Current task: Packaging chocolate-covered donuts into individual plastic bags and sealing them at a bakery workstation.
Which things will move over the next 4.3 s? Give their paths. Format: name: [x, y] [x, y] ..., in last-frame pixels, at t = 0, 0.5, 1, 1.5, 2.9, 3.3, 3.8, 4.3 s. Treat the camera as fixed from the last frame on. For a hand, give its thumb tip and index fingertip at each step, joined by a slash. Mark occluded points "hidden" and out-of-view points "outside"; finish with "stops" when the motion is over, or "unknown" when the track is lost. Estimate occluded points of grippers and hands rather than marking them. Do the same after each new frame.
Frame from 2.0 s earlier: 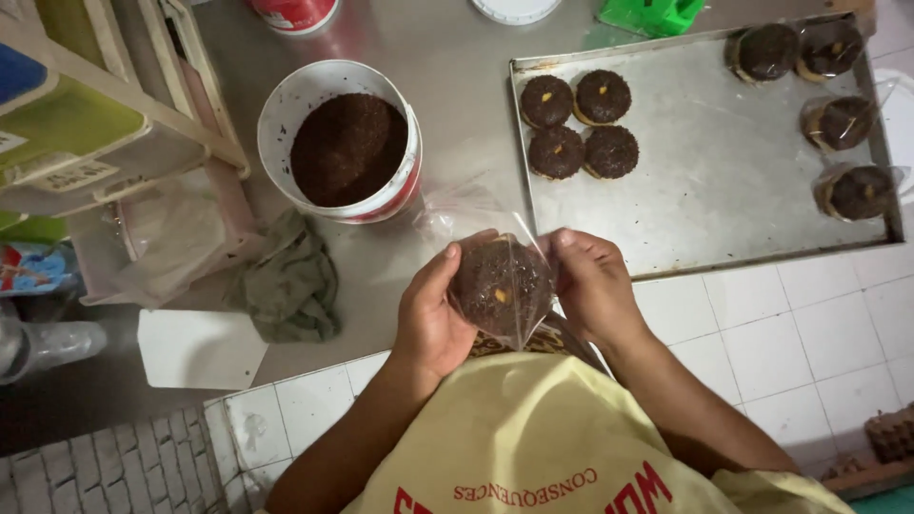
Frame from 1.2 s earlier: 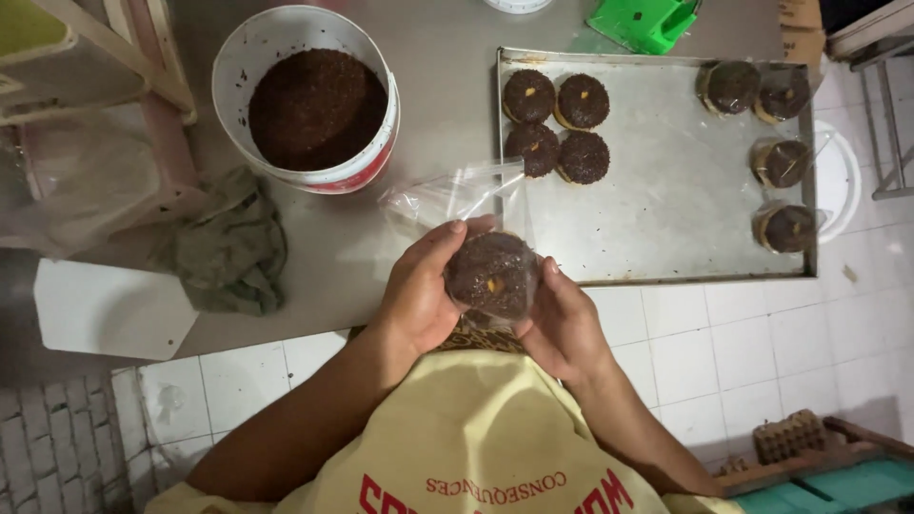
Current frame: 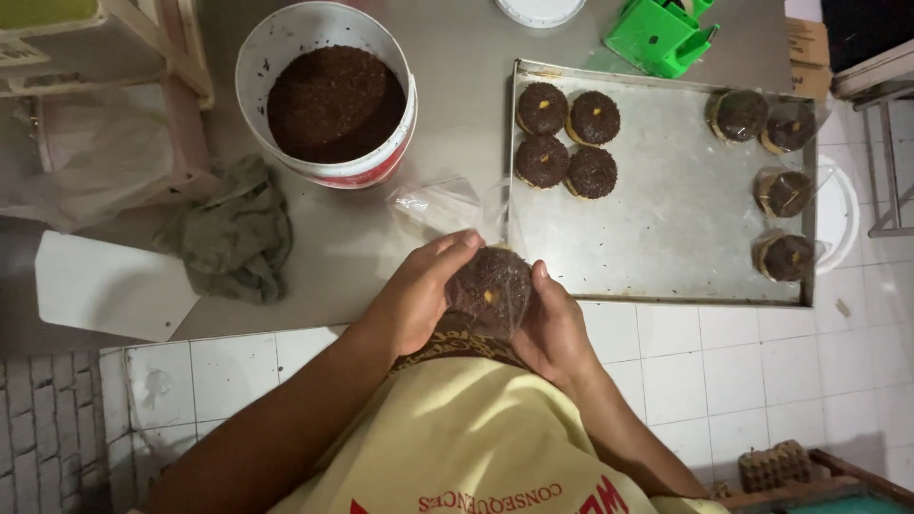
chocolate donut in clear plastic bag: [490, 288] [490, 302] [461, 332] [459, 310] [177, 377] [224, 331] [396, 305] [455, 363]
left hand: [489, 232]/[485, 227] [479, 251]/[496, 258] [479, 304]/[485, 293] [445, 246]/[453, 250] [130, 369]/[155, 358] [191, 313]/[215, 294] [376, 299]/[371, 273] [441, 364]/[441, 343]
right hand: [538, 259]/[487, 256] [540, 260]/[516, 251] [493, 280]/[507, 288] [503, 274]/[484, 257] [271, 248]/[277, 255] [340, 281]/[318, 258] [759, 61]/[751, 51] [698, 33]/[690, 39]

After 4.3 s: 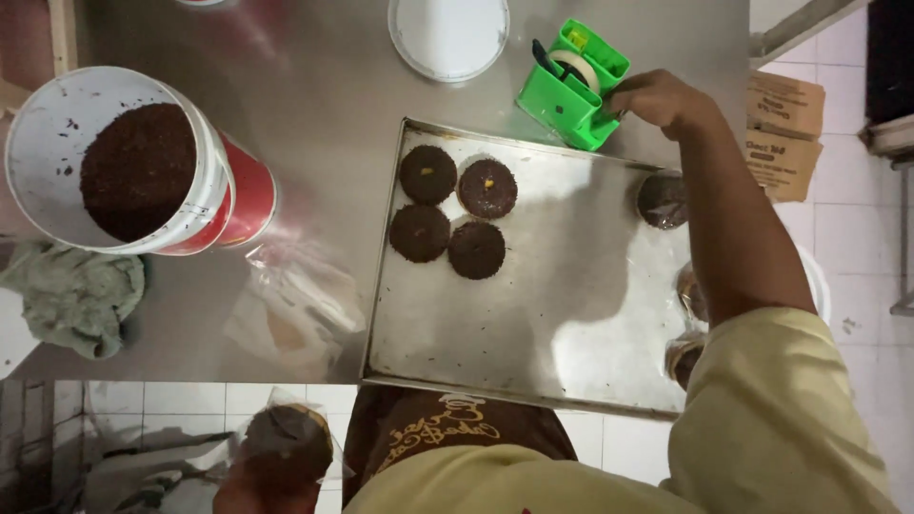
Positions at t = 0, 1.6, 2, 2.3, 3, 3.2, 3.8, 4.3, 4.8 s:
chocolate donut in clear plastic bag: [288, 441] [318, 466] [315, 473] [321, 472] [292, 473] [285, 499] [458, 486] [452, 456] [461, 387]
left hand: [271, 442]/[279, 416] [297, 455]/[307, 429] [335, 452]/[337, 447] [345, 450]/[344, 446] [304, 460]/[280, 455] [248, 457]/[288, 433] [421, 416]/[449, 448] [440, 375]/[472, 379] [391, 335]/[437, 336]
right hand: [610, 105]/[608, 108] [614, 131]/[611, 129] [672, 115]/[660, 98] [646, 98]/[636, 107] [631, 127]/[631, 127] [650, 135]/[645, 131] [485, 444]/[454, 459] [445, 481]/[480, 478] [521, 474]/[450, 354]

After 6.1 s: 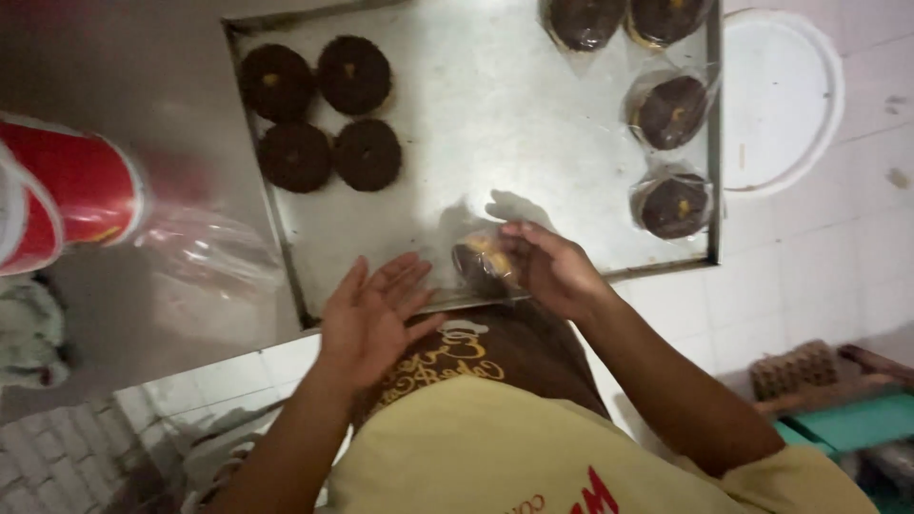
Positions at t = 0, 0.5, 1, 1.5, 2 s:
chocolate donut in clear plastic bag: [486, 261] [468, 250] [475, 248] [519, 226] [553, 122]
left hand: [361, 257]/[410, 257] [348, 262]/[415, 255] [257, 327]/[315, 304] [262, 338]/[314, 319] [249, 350]/[292, 331]
right hand: [526, 224]/[503, 227] [555, 189]/[546, 181] [477, 254]/[512, 239] [534, 211]/[537, 218] [614, 62]/[646, 101]

